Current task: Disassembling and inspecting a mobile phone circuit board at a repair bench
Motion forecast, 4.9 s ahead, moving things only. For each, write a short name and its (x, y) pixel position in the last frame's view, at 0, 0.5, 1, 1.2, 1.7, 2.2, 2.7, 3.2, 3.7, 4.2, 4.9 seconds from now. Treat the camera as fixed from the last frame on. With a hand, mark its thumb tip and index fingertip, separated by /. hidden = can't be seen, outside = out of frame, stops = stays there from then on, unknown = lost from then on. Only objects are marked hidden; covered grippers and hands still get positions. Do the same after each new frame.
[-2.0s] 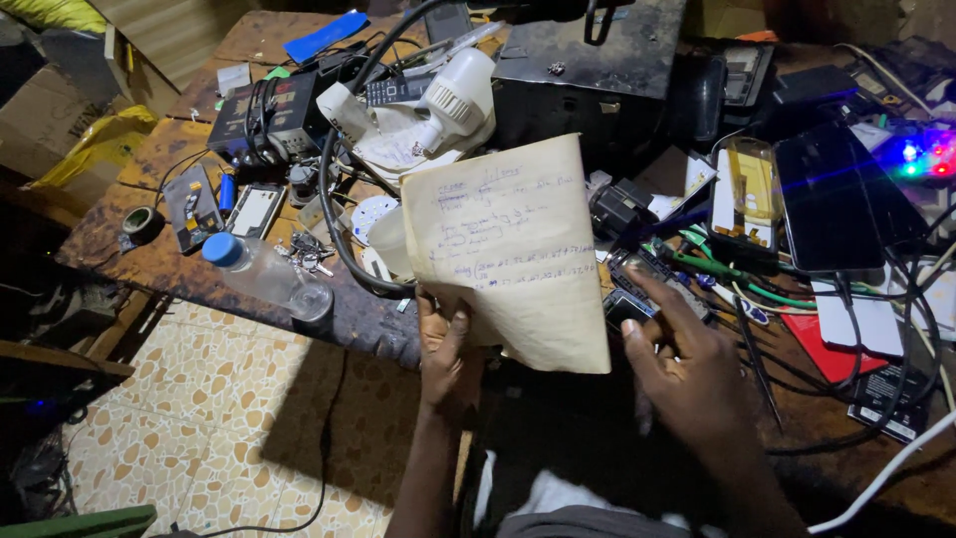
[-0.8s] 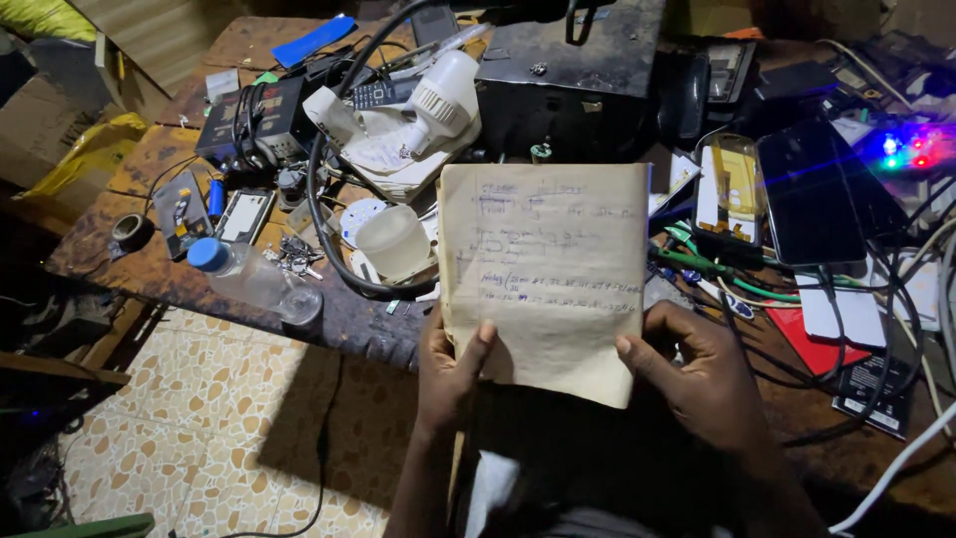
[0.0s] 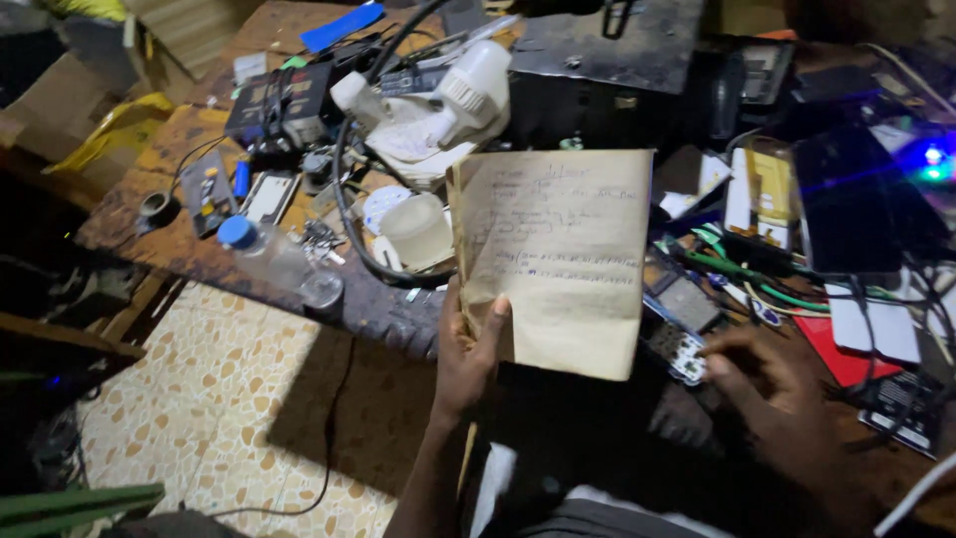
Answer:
handwritten paper notebook: (553, 260) (479, 213) (391, 143) (367, 118) (326, 67) (314, 82) (303, 83) stops
blue phone body with white keypad board: (678, 353) (678, 353) (678, 353) (678, 353) (678, 353) (678, 353) (678, 353) (678, 353) (671, 335) (707, 342) (689, 309)
left hand: (500, 300)/(488, 271) (436, 267)/(427, 236) (365, 207)/(323, 192) (348, 183)/(306, 168) (311, 118)/(273, 124) (311, 130)/(283, 125) (294, 108)/(270, 105) (620, 344)/(620, 303) (649, 405)/(651, 378) (645, 395)/(656, 379) (669, 311)/(697, 306)
right hand: (714, 361)/(704, 354) (741, 361)/(733, 358) (718, 366)/(713, 360) (717, 367)/(713, 359) (710, 369)/(703, 363) (705, 368)/(700, 366) (708, 371)/(701, 367) (705, 368)/(705, 359) (664, 382)/(690, 329) (698, 375)/(732, 330) (682, 364)/(716, 311)

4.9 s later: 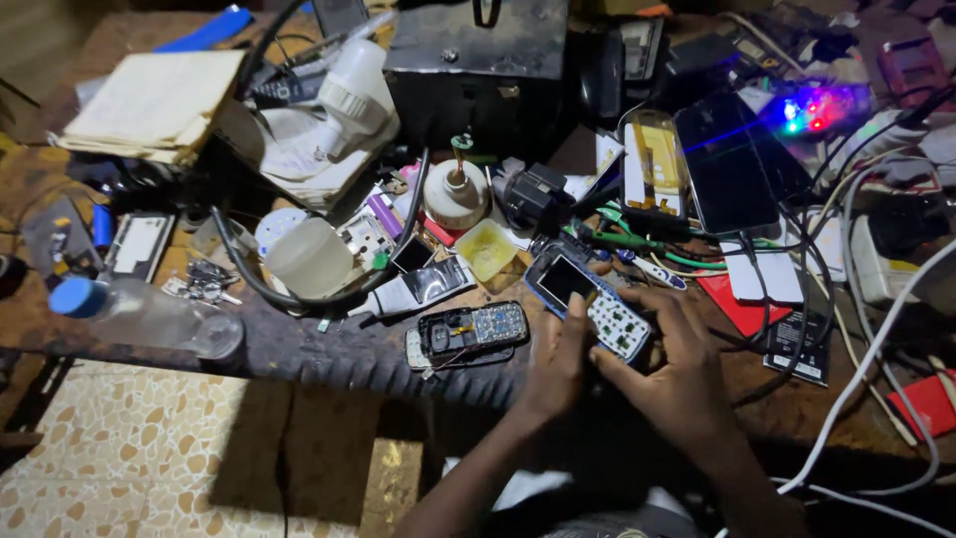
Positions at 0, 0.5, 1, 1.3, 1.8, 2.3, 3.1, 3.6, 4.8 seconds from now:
blue phone body with white keypad board: (589, 302) (547, 303) (560, 319) (570, 333) (473, 392) (548, 362) (566, 349) (554, 339) (573, 339)
black phone front cover with keypad: (582, 273) (582, 273) (582, 273) (582, 273) (582, 273) (603, 247) (563, 346) (554, 342) (580, 342)
left hand: (580, 300)/(607, 289) (509, 283)/(568, 276) (512, 299)/(589, 291) (545, 317)/(532, 288) (457, 372)/(470, 344) (506, 339)/(569, 347) (520, 339)/(554, 320) (511, 329)/(512, 272) (526, 287)/(546, 301)
right hand: (601, 351)/(624, 292) (627, 356)/(630, 318) (624, 358)/(627, 335) (626, 348)/(629, 305) (606, 328)/(604, 292) (616, 268)/(615, 240) (573, 366)/(587, 328) (553, 382)/(570, 321) (570, 379)/(562, 330)

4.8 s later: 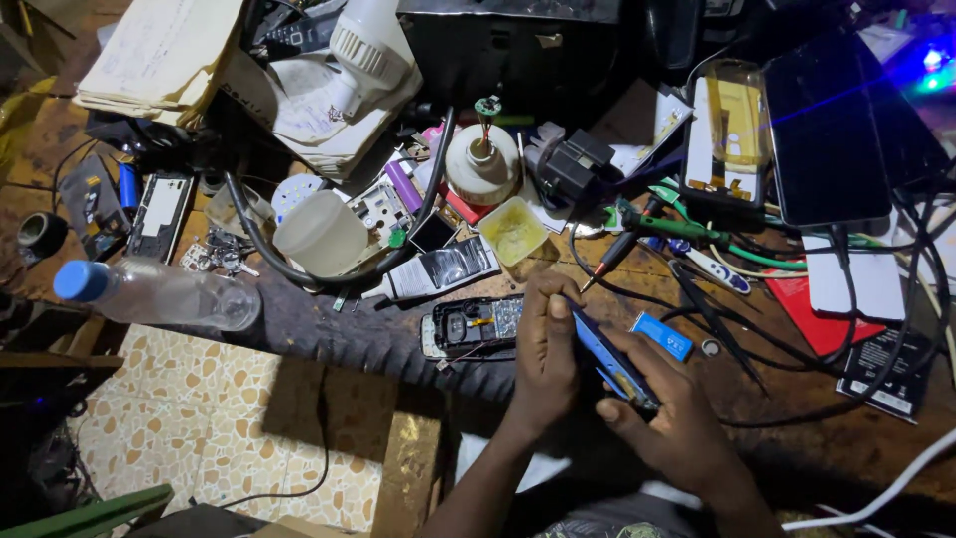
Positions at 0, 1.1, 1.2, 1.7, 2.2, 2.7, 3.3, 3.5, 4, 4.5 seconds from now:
blue phone body with white keypad board: (606, 356) (591, 371) (589, 377) (588, 344) (590, 358) (588, 347) (601, 354) (604, 359) (586, 370) (583, 392)
black phone front cover with keypad: (615, 353) (599, 368) (598, 373) (587, 342) (589, 357) (588, 351) (603, 357) (606, 362) (589, 372) (584, 388)
left hand: (554, 298)/(578, 310) (562, 313)/(556, 328) (559, 319)/(555, 330) (566, 304)/(569, 273) (565, 317)/(581, 297) (566, 314)/(580, 306) (573, 313)/(598, 307) (578, 313)/(597, 314) (544, 335)/(563, 304) (572, 426)/(551, 337)
right hand: (599, 399)/(596, 335) (611, 394)/(591, 340) (595, 397)/(588, 343) (626, 408)/(633, 330) (591, 360)/(587, 327) (606, 351)/(597, 354) (624, 336)/(639, 371) (622, 337)/(636, 373) (599, 364)/(629, 389) (643, 350)/(604, 331)

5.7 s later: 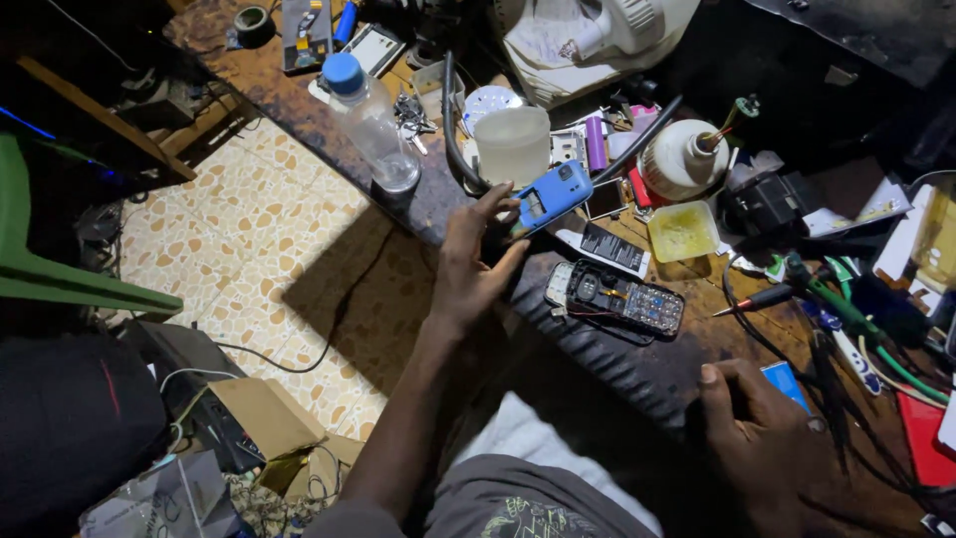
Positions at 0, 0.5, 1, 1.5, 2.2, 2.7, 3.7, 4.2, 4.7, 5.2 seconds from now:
blue phone body with white keypad board: (547, 199) (580, 160) (579, 158) (635, 156) hidden hidden hidden hidden hidden hidden
black phone front cover with keypad: hidden hidden hidden (635, 166) (855, 61) (928, 37) (910, 197) (878, 190) stops
black phone with exposed circuit board: (626, 300) (626, 300) (626, 300) (626, 300) (626, 300) (626, 300) (626, 300) (626, 300) (645, 299) (691, 282)
left hand: (524, 243)/(504, 187) (552, 207)/(563, 185) (552, 215)/(565, 174) (589, 176)/(601, 147) (807, 33)/(814, 30) (945, 54)/outside (876, 197)/(902, 163) (748, 250)/(753, 224) (624, 357)/(632, 360) (633, 339)/(640, 342)
right hand: (710, 372)/(704, 387) (711, 371)/(706, 393) (706, 370)/(705, 390) (703, 371)/(701, 385) (699, 374)/(697, 387) (697, 374)/(694, 389) (702, 369)/(703, 383) (693, 368)/(702, 367) (657, 344)/(681, 275) (720, 330)/(719, 288)

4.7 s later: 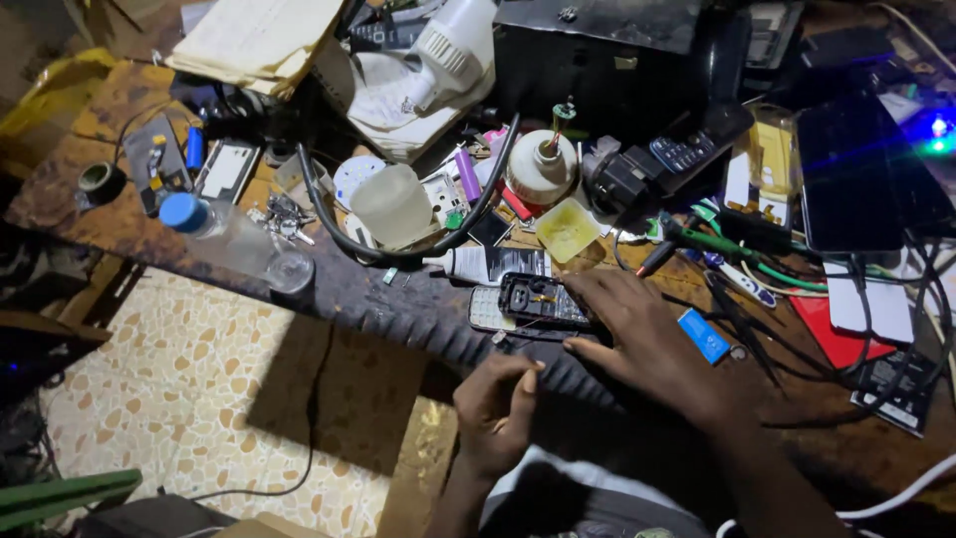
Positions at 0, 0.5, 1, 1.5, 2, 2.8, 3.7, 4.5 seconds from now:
black phone with exposed circuit board: (550, 302) (580, 273) (589, 281) (600, 266) (624, 219) (638, 234) (638, 239) (603, 223)
black metal tweezers: (742, 329) (742, 329) (742, 329) (724, 309) (822, 235) (772, 231) (738, 241) (684, 312)
left hand: (528, 375)/(538, 374) (533, 354)/(544, 352) (590, 319)/(599, 289) (556, 248)/(632, 250) (590, 190)/(664, 199) (617, 202)/(675, 212) (609, 195)/(678, 226) (550, 189)/(637, 191)
right hand: (566, 344)/(560, 275) (608, 313)/(596, 274) (607, 328)/(607, 287) (708, 334)/(733, 313) (801, 222)/(809, 233) (769, 214)/(776, 224) (704, 216)/(679, 234) (635, 278)/(626, 267)

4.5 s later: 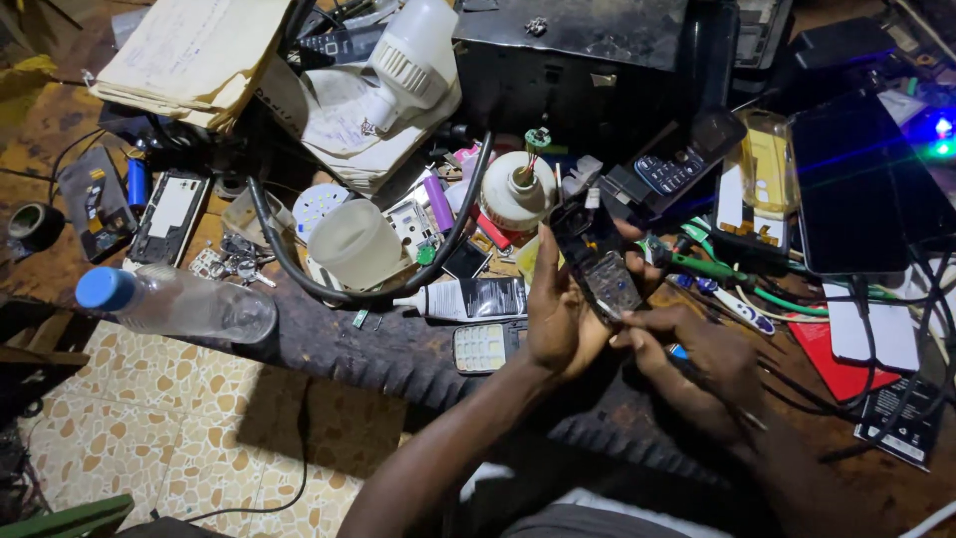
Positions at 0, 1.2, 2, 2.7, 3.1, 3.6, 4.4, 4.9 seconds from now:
black phone with exposed circuit board: (596, 262) (577, 265) (563, 256) (561, 258) (562, 269) (574, 273) stops
black metal tweezers: (690, 371) (673, 381) (650, 387) (636, 389) (715, 366) (714, 365) (710, 378) (723, 358)
left hand: (536, 231)/(632, 230) (531, 240)/(592, 230) (510, 229)/(583, 220) (505, 232)/(573, 227) (508, 229)/(584, 243) (526, 240)/(604, 255) (516, 228)/(594, 257) (524, 231)/(601, 266)
right hand: (635, 334)/(624, 319) (621, 346)/(608, 329) (609, 345)/(590, 329) (591, 344)/(589, 335) (656, 332)/(648, 335) (648, 335)/(645, 347) (650, 348)/(642, 344) (665, 330)/(661, 341)

